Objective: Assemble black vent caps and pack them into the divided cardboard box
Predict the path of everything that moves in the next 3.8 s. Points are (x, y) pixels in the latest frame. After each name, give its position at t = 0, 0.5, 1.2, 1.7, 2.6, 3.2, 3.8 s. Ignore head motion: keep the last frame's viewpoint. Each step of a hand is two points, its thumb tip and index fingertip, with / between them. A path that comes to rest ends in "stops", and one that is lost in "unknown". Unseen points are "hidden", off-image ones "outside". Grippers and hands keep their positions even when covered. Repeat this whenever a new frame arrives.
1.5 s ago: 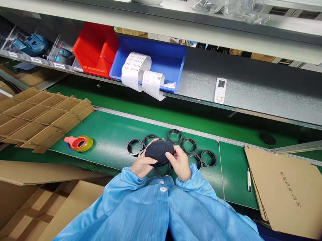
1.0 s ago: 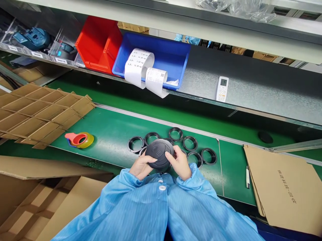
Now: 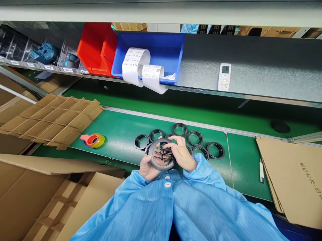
black round vent cap: (163, 154) (167, 154) (171, 152) (167, 159) (175, 137) (178, 128) (109, 190)
left hand: (153, 155)/(160, 140) (157, 155)/(166, 143) (161, 151)/(167, 143) (165, 153)/(170, 151) (150, 162)/(152, 160) (149, 174)/(150, 175) (99, 191)/(107, 178)
right hand: (172, 147)/(163, 148) (177, 149)/(167, 148) (177, 158)/(171, 146) (168, 175)/(162, 148) (174, 127)/(175, 118) (178, 132)/(174, 121) (122, 198)/(99, 181)

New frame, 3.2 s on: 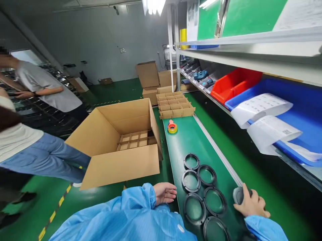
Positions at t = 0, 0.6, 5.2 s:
black round vent cap: (241, 195) (144, 148) hidden
left hand: (177, 187)/(176, 188) (154, 154)/(160, 152) outside
right hand: (236, 198)/(243, 182) (154, 173)/(158, 149) outside

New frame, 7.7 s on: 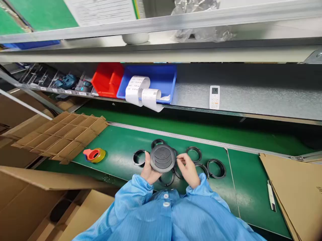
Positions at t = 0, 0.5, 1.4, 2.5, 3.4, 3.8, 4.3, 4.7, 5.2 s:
black round vent cap: (163, 158) (155, 177) (166, 177) (165, 173) (162, 169) (168, 171) (168, 175) (169, 175) (166, 180)
left hand: (147, 153)/(162, 151) (133, 168)/(154, 164) (147, 165)/(166, 167) (146, 162)/(169, 160) (147, 161)/(164, 159) (157, 161)/(173, 160) (159, 166)/(170, 166) (157, 164)/(170, 164) (162, 166)/(173, 168)
right hand: (174, 162)/(174, 162) (156, 177)/(151, 173) (176, 174)/(168, 170) (179, 167)/(168, 165) (169, 188)/(163, 169) (167, 192)/(166, 161) (175, 173)/(167, 170) (182, 171)/(169, 166) (164, 197)/(161, 169)

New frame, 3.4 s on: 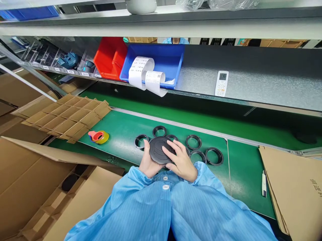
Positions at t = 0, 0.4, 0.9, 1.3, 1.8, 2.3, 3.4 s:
black round vent cap: (162, 151) (167, 153) (166, 158) (167, 157) (164, 163) (158, 133) (144, 139)
left hand: (148, 141)/(165, 141) (158, 142)/(173, 143) (159, 147)/(170, 148) (158, 144)/(170, 146) (162, 148)/(172, 151) (137, 161)/(142, 161) (124, 171)/(127, 172)
right hand: (168, 166)/(163, 149) (166, 169)/(166, 144) (174, 153)/(167, 151) (181, 151)/(169, 147) (162, 175)/(161, 151) (154, 139)/(158, 125) (137, 147)/(136, 131)

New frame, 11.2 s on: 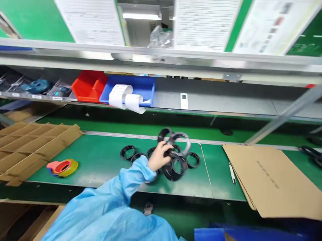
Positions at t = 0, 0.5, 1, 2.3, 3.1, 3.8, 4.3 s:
bunch of black plastic rings: (174, 153) (103, 153) (106, 153) (109, 153) stops
bunch of black plastic rings: hidden (205, 178) (178, 161) (156, 147) (192, 148) (208, 166) (203, 156)
left hand: (167, 159)/(172, 149) (102, 155)/(103, 151) (119, 151)/(119, 146) (126, 173)/(129, 170) (141, 157)/(143, 155) (142, 159)/(143, 158) (140, 165)/(141, 164)

